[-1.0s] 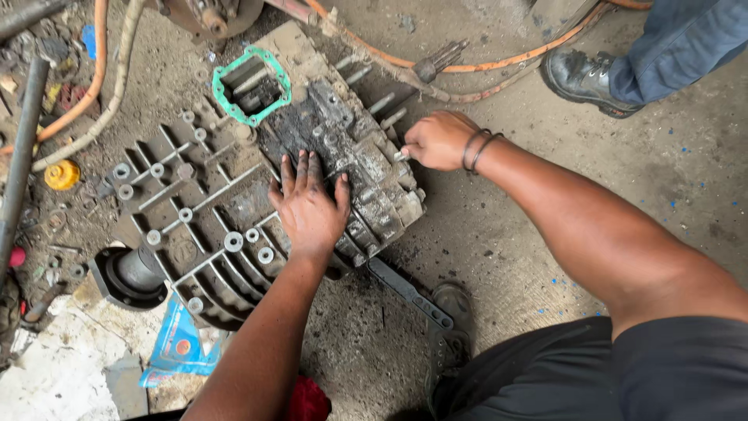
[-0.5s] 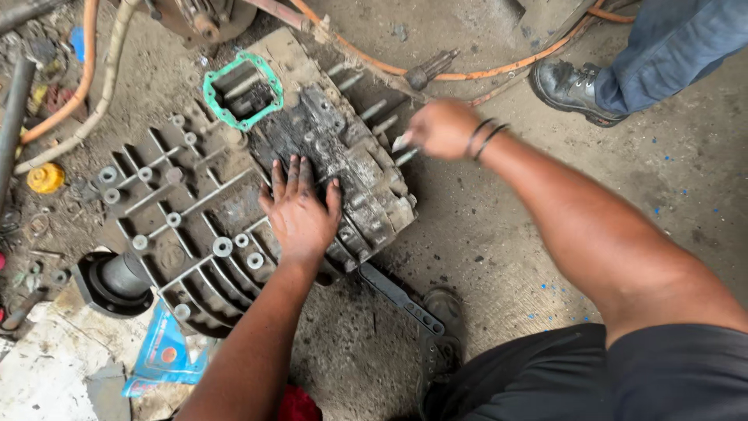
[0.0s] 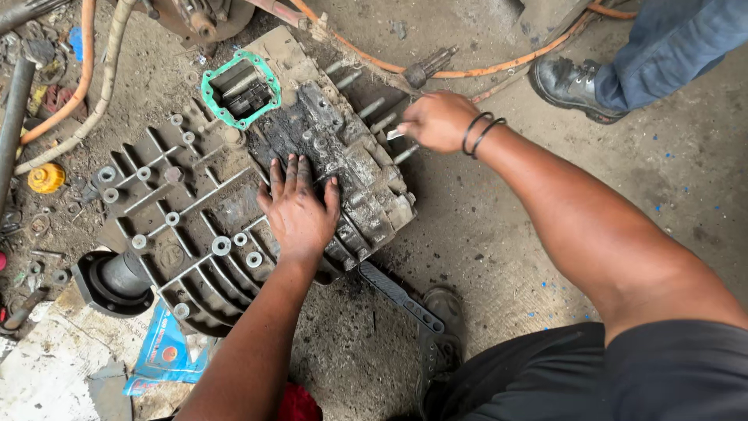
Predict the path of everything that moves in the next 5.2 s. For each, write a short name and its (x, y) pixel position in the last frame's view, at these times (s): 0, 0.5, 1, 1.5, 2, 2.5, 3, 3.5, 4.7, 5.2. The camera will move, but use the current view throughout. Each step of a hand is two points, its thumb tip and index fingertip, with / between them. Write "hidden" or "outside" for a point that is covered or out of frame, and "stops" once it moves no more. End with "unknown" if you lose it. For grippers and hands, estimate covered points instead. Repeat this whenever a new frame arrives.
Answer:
small silver metal tool: (394, 134) (386, 146) (386, 160) (395, 133) (392, 137) (384, 158) (390, 144) (401, 123) (406, 127) (395, 130)
right hand: (400, 135)/(419, 141) (393, 139)/(408, 144) (398, 149)/(404, 155) (405, 136)/(410, 140) (406, 129)/(410, 134) (401, 144)/(408, 152) (394, 142)/(408, 151) (407, 122)/(425, 133) (414, 137)/(415, 139) (405, 127)/(419, 132)

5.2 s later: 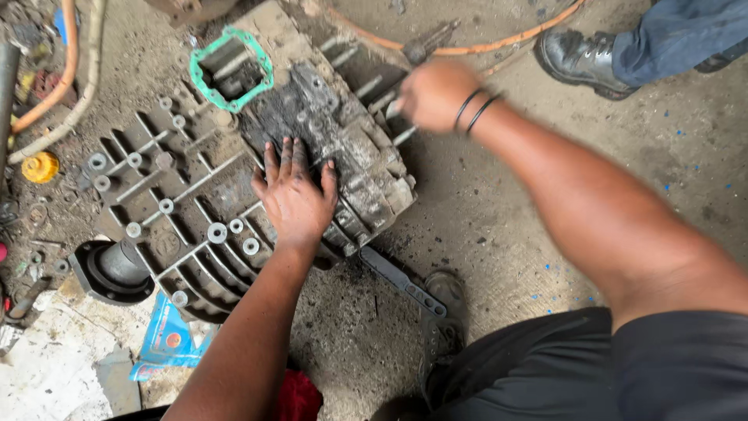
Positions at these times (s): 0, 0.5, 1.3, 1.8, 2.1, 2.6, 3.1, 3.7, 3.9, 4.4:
small silver metal tool: (393, 110) (385, 137) (387, 140) (399, 107) (395, 117) (392, 106) (388, 128) (389, 120) (384, 140) (393, 123)
right hand: (403, 107)/(418, 112) (396, 125)/(409, 128) (399, 129)/(407, 130) (412, 111)/(409, 114) (409, 124)/(413, 124) (402, 107)/(411, 113) (401, 117)/(402, 123) (401, 112)/(412, 113) (398, 134)/(410, 135) (406, 130)/(410, 129)

